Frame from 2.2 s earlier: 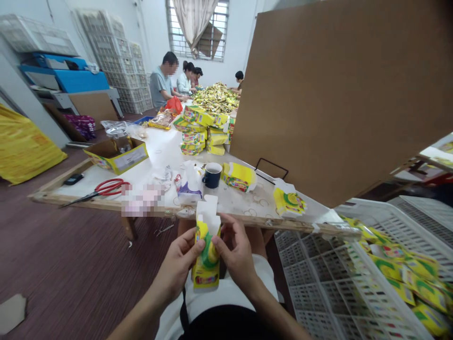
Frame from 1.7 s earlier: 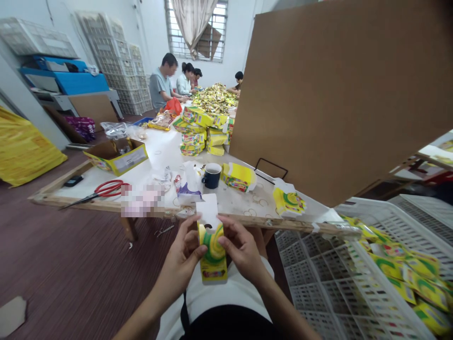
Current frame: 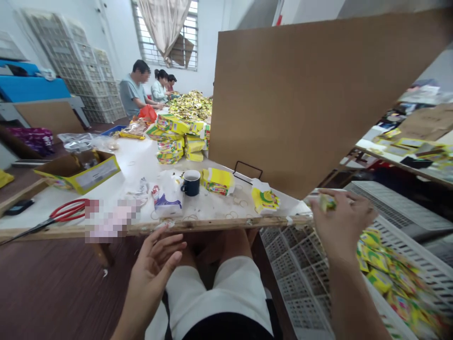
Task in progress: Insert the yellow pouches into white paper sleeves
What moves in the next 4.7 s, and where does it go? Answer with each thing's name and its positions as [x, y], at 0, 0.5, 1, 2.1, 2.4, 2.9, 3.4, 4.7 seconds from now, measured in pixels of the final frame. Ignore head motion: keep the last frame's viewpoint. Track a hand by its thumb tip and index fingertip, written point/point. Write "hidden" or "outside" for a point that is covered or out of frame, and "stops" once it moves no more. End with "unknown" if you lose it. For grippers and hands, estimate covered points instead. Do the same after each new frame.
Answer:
yellow crayon carton: [265, 197] [264, 196] [230, 205] [182, 260] [187, 250] [196, 266] [196, 267] hidden
left hand: [181, 252]/[170, 229] [162, 278]/[137, 239] [173, 281]/[129, 242] [175, 250]/[184, 241] [182, 250]/[178, 239] [191, 269]/[186, 252] [192, 264]/[192, 239] [190, 259]/[191, 243]
right hand: [305, 197]/[309, 193] [265, 204]/[276, 203] [240, 209]/[238, 210] [180, 268]/[178, 267] [188, 258]/[187, 267] [200, 248]/[198, 242] [202, 241]/[194, 240] [270, 198]/[275, 200]

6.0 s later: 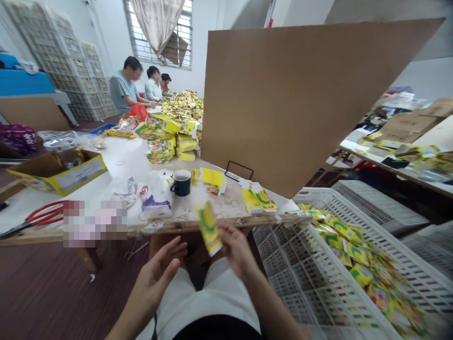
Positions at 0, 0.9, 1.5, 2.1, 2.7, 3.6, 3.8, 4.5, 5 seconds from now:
yellow crayon carton: [209, 228] [157, 267] [165, 257] [161, 266] [171, 276] [171, 274] [176, 275] hidden hidden
yellow crayon carton: [260, 197] [260, 197] [260, 197] [260, 197] [260, 197] [260, 197] [260, 197] [259, 198] [193, 237]
left hand: [176, 257]/[181, 241] [161, 250]/[178, 247] [166, 266]/[180, 248] [167, 253]/[175, 242] [175, 274]/[173, 251] [174, 268]/[174, 239] [178, 269]/[176, 243] [172, 259]/[172, 240] [169, 255]/[179, 236]
right hand: [222, 227]/[221, 226] [184, 252]/[182, 237] [181, 246]/[185, 247] [177, 252]/[174, 244] [187, 245]/[187, 247] [178, 251]/[178, 237] [181, 246]/[175, 242] [273, 195]/[274, 197] [207, 236]/[207, 231]

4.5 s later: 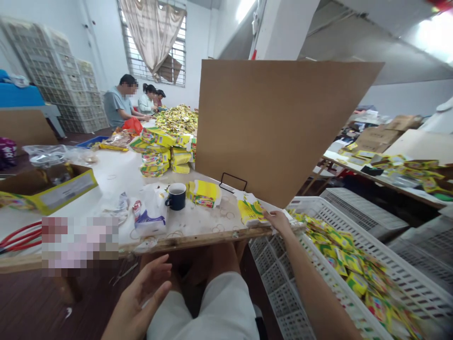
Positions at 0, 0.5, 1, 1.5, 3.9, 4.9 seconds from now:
yellow crayon carton: [254, 209] [188, 254] [152, 279] [162, 272] hidden hidden
yellow crayon carton: hidden [246, 210] [246, 210] [246, 210] [250, 203] [148, 281]
left hand: [169, 281]/[168, 259] [167, 276]/[176, 254] [152, 272]/[164, 258] [159, 274]/[146, 252] [170, 279]/[172, 263] [142, 262]/[166, 261]
right hand: [268, 206]/[269, 208] [205, 252]/[205, 246] [165, 283]/[168, 275] [173, 273]/[177, 258] [263, 198]/[265, 198] [267, 259]/[235, 269]

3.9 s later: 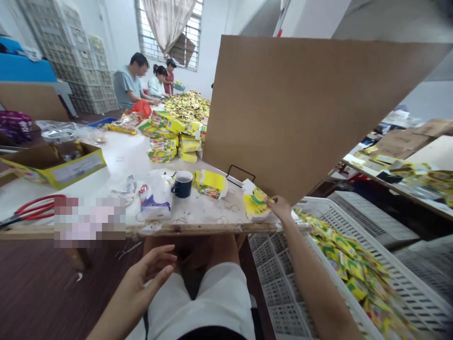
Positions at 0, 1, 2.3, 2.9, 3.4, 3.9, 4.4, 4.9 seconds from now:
yellow crayon carton: [256, 198] [152, 266] [152, 279] [168, 259] [175, 274] [174, 274] [191, 269] hidden
yellow crayon carton: hidden [253, 205] [253, 205] [253, 205] [253, 205] [253, 205] [253, 205] [232, 218]
left hand: [174, 265]/[175, 250] [146, 246]/[170, 247] [163, 260]/[173, 259] [165, 262]/[154, 238] [174, 280]/[166, 239] [174, 277]/[174, 242] [168, 262]/[173, 243] [165, 260]/[169, 244]
right hand: [270, 194]/[273, 195] [281, 262]/[242, 266] [173, 260]/[179, 240] [181, 248]/[183, 232] [187, 242]/[181, 235] [178, 256]/[178, 241] [206, 243]/[203, 239] unknown

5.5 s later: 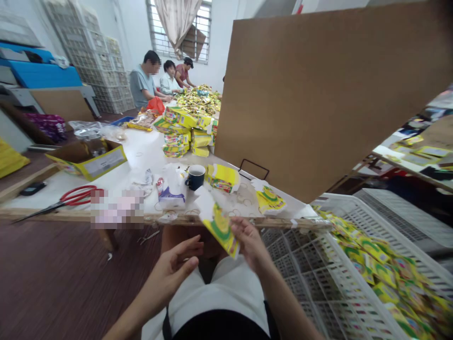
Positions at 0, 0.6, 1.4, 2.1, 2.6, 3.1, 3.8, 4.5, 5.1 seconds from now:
yellow crayon carton: [219, 225] [186, 254] [186, 260] [191, 245] [198, 269] [195, 271] [195, 271] [185, 283] [265, 213]
left hand: [198, 255]/[203, 236] [181, 245]/[195, 243] [190, 249]/[202, 249] [187, 247]/[180, 226] [198, 267]/[193, 245] [196, 264]/[195, 236] [196, 265]/[194, 237] [191, 254]/[198, 248] [189, 251]/[189, 236]
right hand: [234, 223]/[233, 220] [201, 243]/[199, 228] [199, 250]/[196, 248] [199, 240]/[199, 227] [207, 239]/[204, 246] [210, 241]/[201, 239] [200, 247]/[200, 236] [198, 256]/[199, 257] [286, 210]/[282, 207]

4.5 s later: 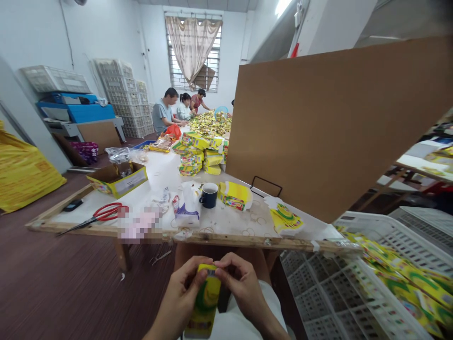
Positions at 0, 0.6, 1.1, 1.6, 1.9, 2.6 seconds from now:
yellow crayon carton: [204, 298] [280, 230] hidden hidden hidden hidden
yellow crayon carton: [285, 217] [285, 217] [285, 217] [314, 202] [351, 184] [195, 270]
left hand: [209, 269]/[215, 263] [207, 266]/[206, 252] [208, 268]/[209, 259] [208, 269]/[211, 260] [209, 267]/[212, 260] [189, 251]/[207, 256]
right hand: [215, 271]/[216, 273] [301, 228]/[297, 224] [301, 208]/[303, 211] unknown

